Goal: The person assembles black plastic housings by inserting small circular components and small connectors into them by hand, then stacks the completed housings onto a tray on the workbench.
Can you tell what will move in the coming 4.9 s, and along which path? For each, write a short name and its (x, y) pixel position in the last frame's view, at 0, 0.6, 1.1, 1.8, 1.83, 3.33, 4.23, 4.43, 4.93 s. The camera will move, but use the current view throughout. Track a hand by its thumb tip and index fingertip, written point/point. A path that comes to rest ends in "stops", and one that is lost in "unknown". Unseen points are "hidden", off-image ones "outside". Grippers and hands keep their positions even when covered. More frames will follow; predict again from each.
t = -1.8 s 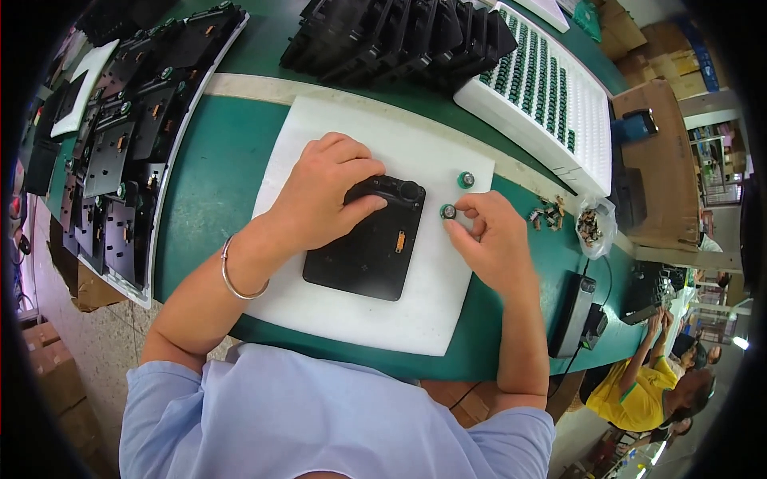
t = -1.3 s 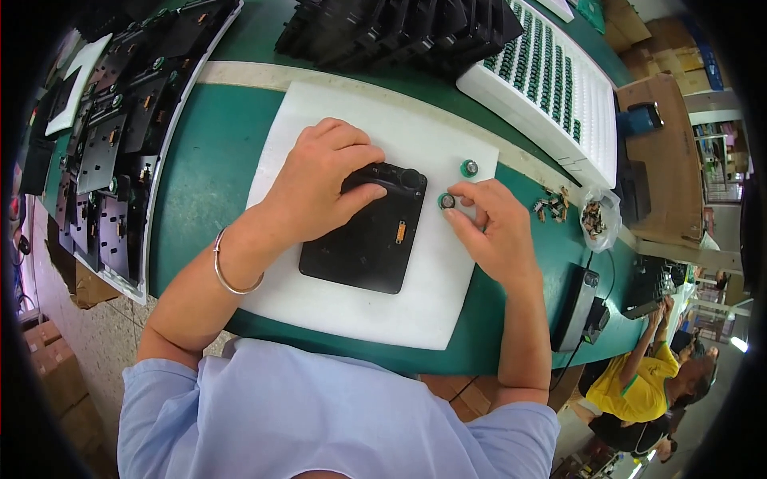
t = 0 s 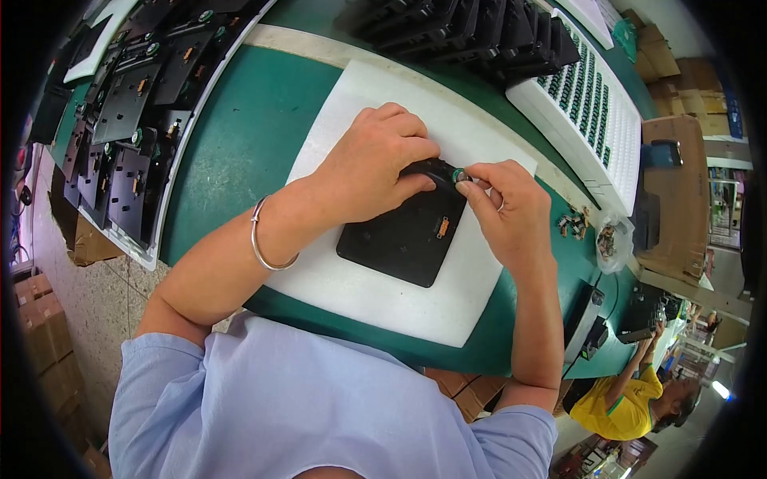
black plastic housing: (403, 224) (403, 224) (403, 224) (412, 216) (413, 215) (70, 158) (86, 109) (93, 110) (79, 108)
small round green component: (460, 176) (457, 178) (459, 178) (460, 174) (461, 172) (116, 84) (134, 61) (126, 69) hidden
left hand: (419, 183)/(430, 156) (419, 183)/(430, 156) (420, 183)/(432, 155) (419, 176)/(430, 152) (417, 176)/(429, 152) (97, 105)/(98, 87) (117, 78)/(120, 63) (110, 84)/(113, 64) (112, 85)/(113, 53)
right hand: (466, 189)/(470, 176) (469, 184)/(467, 174) (472, 185)/(468, 174) (524, 237)/(524, 229) (517, 240)/(518, 230) (414, 187)/(409, 170) (340, 192)/(332, 171) (333, 189)/(326, 168) (542, 161)/(540, 158)

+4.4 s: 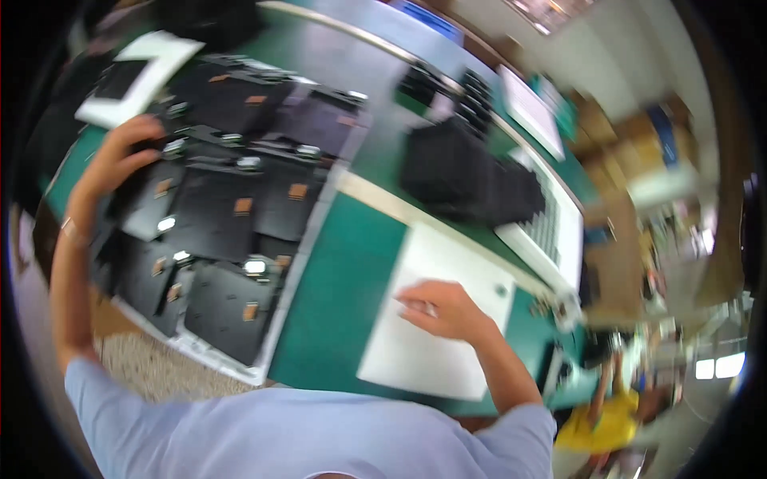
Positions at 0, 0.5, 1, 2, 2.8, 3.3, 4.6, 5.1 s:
black plastic housing: (153, 194) (175, 202) stops
black plastic housing: hidden hidden hidden (581, 281) (510, 319) (453, 325) (445, 338) (445, 338)
small round green component: (501, 290) (501, 290) (501, 290) (501, 290) (501, 290) (501, 290) (501, 293) (496, 310)
left hand: (154, 157)/(160, 134) (179, 173)/(197, 141) (316, 305)/(339, 280) (380, 355)/(399, 336) (423, 328)/(441, 294) (430, 309)/(435, 284) (446, 315)/(455, 297) (447, 315)/(456, 298)
right hand: (407, 312)/(402, 298) (519, 274)/(516, 271) (598, 290)/(596, 294) (578, 282)/(588, 279) (547, 314)/(535, 311) (486, 322)/(471, 318) (490, 296)/(495, 286) (492, 313)/(497, 303)

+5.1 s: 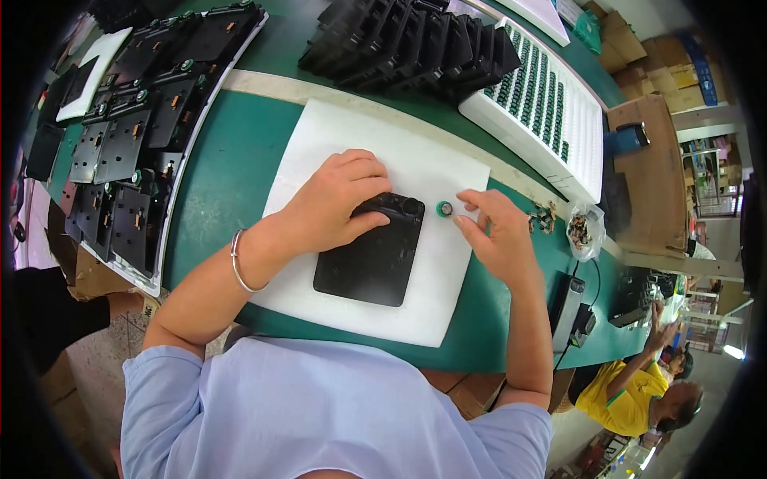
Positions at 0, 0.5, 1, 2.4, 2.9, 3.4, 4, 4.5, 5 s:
small round green component: (445, 208) (445, 208) (445, 208) (512, 233) (554, 219) (445, 221) (437, 218) (430, 209) (412, 208)
right hand: (458, 220)/(465, 206) (456, 227)/(457, 199) (448, 236)/(457, 208) (506, 245)/(517, 227) (550, 237)/(552, 214) (444, 236)/(450, 213) (438, 232)/(446, 215) (434, 222)/(439, 206) (422, 218)/(419, 201)

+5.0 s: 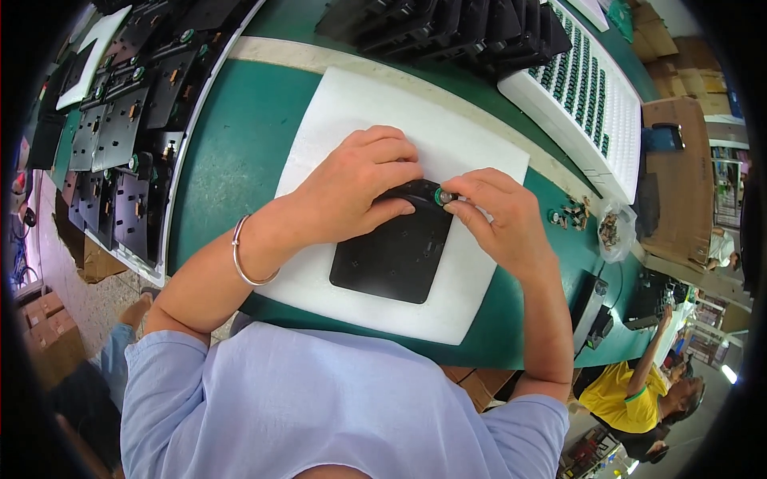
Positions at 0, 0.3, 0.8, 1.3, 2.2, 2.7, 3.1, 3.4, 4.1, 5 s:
small orange connector: hidden hidden hidden hidden hidden hidden hidden (553, 221) (478, 240) (487, 237)
right hand: (452, 207)/(450, 188) (452, 209)/(451, 191) (449, 207)/(449, 193) (449, 202)/(451, 195) (599, 140)/(596, 137) (550, 228)/(553, 219) (546, 231)/(554, 213) (550, 227)/(556, 213) (486, 239)/(480, 229) (485, 251)/(488, 227)

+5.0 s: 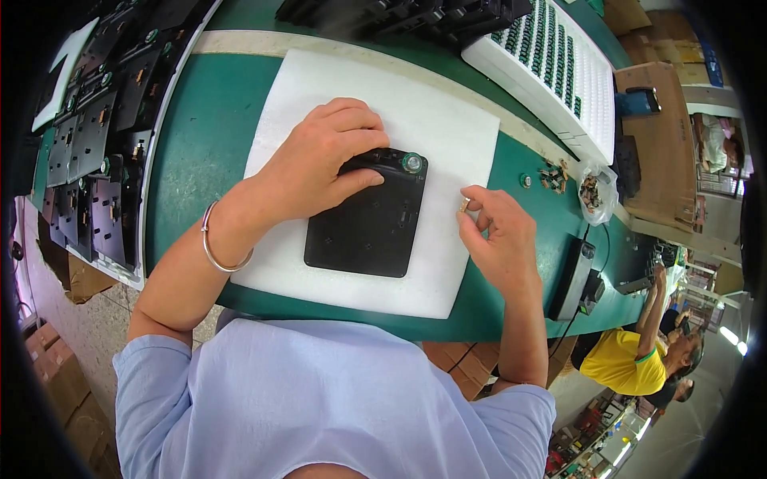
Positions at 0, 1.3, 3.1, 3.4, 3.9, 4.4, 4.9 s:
small orange connector: (464, 205) (454, 216) (411, 212) (410, 212) (410, 211) (407, 213) (403, 210)
right hand: (464, 220)/(465, 195) (460, 234)/(464, 210) (413, 222)/(417, 207) (416, 227)/(422, 206) (421, 223)/(423, 203) (519, 189)/(526, 176) (457, 194)/(458, 174)

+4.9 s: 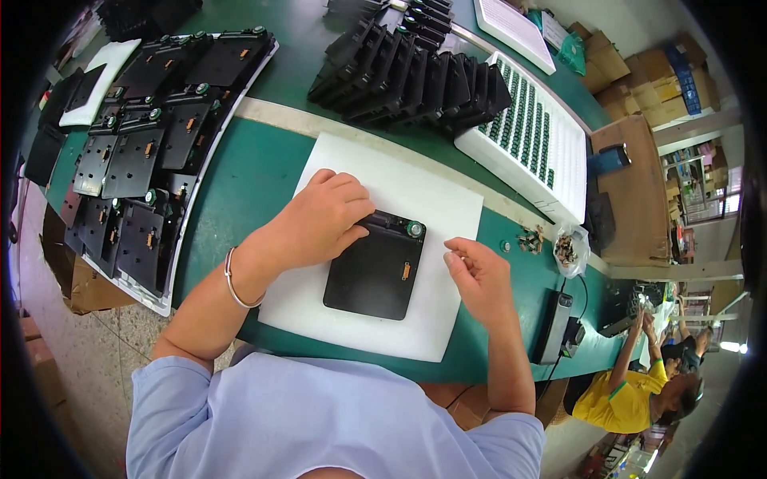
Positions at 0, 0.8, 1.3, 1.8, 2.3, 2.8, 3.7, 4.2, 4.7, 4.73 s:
black plastic housing: (374, 266) (381, 264) (293, 233) (120, 212) (102, 224) (122, 234) (136, 172) stops
small round green component: (415, 229) (430, 222) (347, 178) (125, 159) (104, 174) (132, 188) (158, 130) hidden hidden hidden
small orange connector: (406, 271) (417, 266) (342, 239) (135, 200) (114, 211) (138, 227) (151, 170) hidden hidden hidden
left hand: (357, 236)/(366, 216) (369, 219)/(378, 199) (244, 241)/(242, 204) (105, 226)/(113, 206) (83, 242)/(89, 222) (100, 246)/(108, 228) (107, 185)/(109, 182) (126, 185)/(123, 168) (232, 238)/(235, 220) (228, 239)/(232, 221)
right hand: (449, 258)/(449, 242) (438, 237)/(430, 245) (374, 192)/(362, 197) (296, 214)/(285, 219) (385, 213)/(375, 218) (390, 213)/(379, 217) (385, 220)/(373, 225) (411, 225)/(398, 224) (574, 231)/(572, 230) (584, 232)/(581, 231)

